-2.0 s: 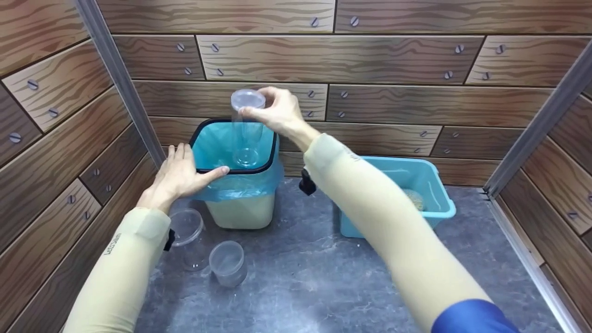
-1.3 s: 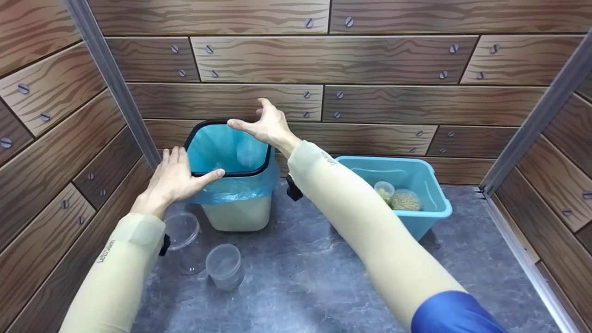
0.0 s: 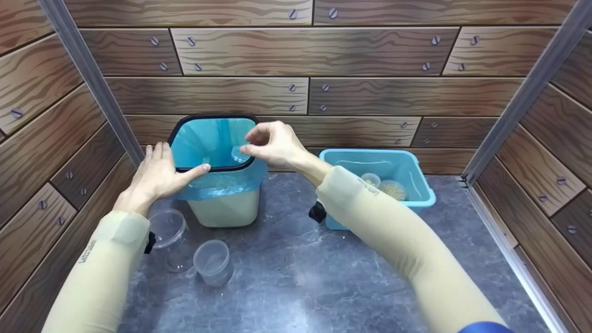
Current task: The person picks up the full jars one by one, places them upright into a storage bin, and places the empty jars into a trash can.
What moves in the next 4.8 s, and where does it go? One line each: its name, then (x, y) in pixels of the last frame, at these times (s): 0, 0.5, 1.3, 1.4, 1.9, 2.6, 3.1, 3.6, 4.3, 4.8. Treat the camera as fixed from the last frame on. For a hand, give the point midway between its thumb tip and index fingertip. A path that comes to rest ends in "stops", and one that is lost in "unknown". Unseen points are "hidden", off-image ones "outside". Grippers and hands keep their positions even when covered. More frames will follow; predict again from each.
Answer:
short translucent lidded jar: (214, 262) (214, 262) (214, 262) (214, 262) (214, 262) (214, 262) (224, 256) (230, 237) (243, 172) (231, 134)
right hand: (254, 152) (259, 199) (246, 250) (242, 251) (231, 257) (227, 260) (235, 253) (241, 235) (255, 169) (242, 133)

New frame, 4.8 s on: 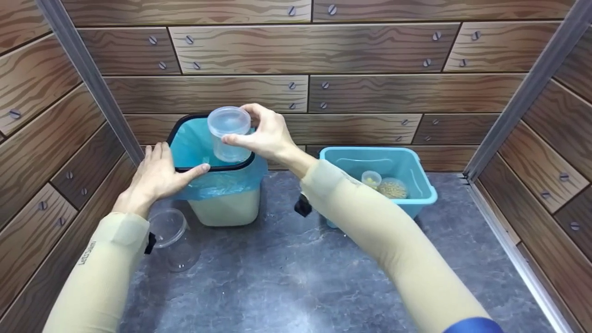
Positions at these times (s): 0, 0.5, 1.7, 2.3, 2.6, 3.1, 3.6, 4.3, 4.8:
short translucent lidded jar: (230, 133) (217, 142) hidden hidden hidden hidden hidden hidden hidden
right hand: (241, 132) (229, 140) (250, 145) stops

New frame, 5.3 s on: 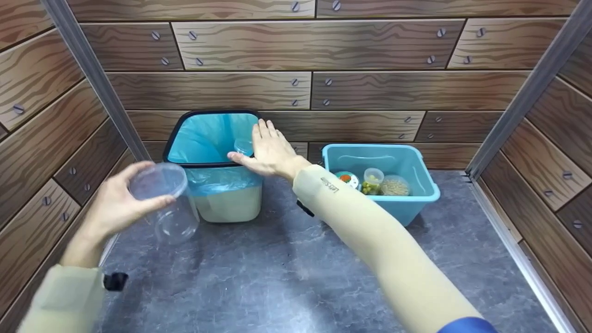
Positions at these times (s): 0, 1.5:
large wide clear plastic jar: (167, 202) (195, 123)
left hand: (176, 185) (201, 101)

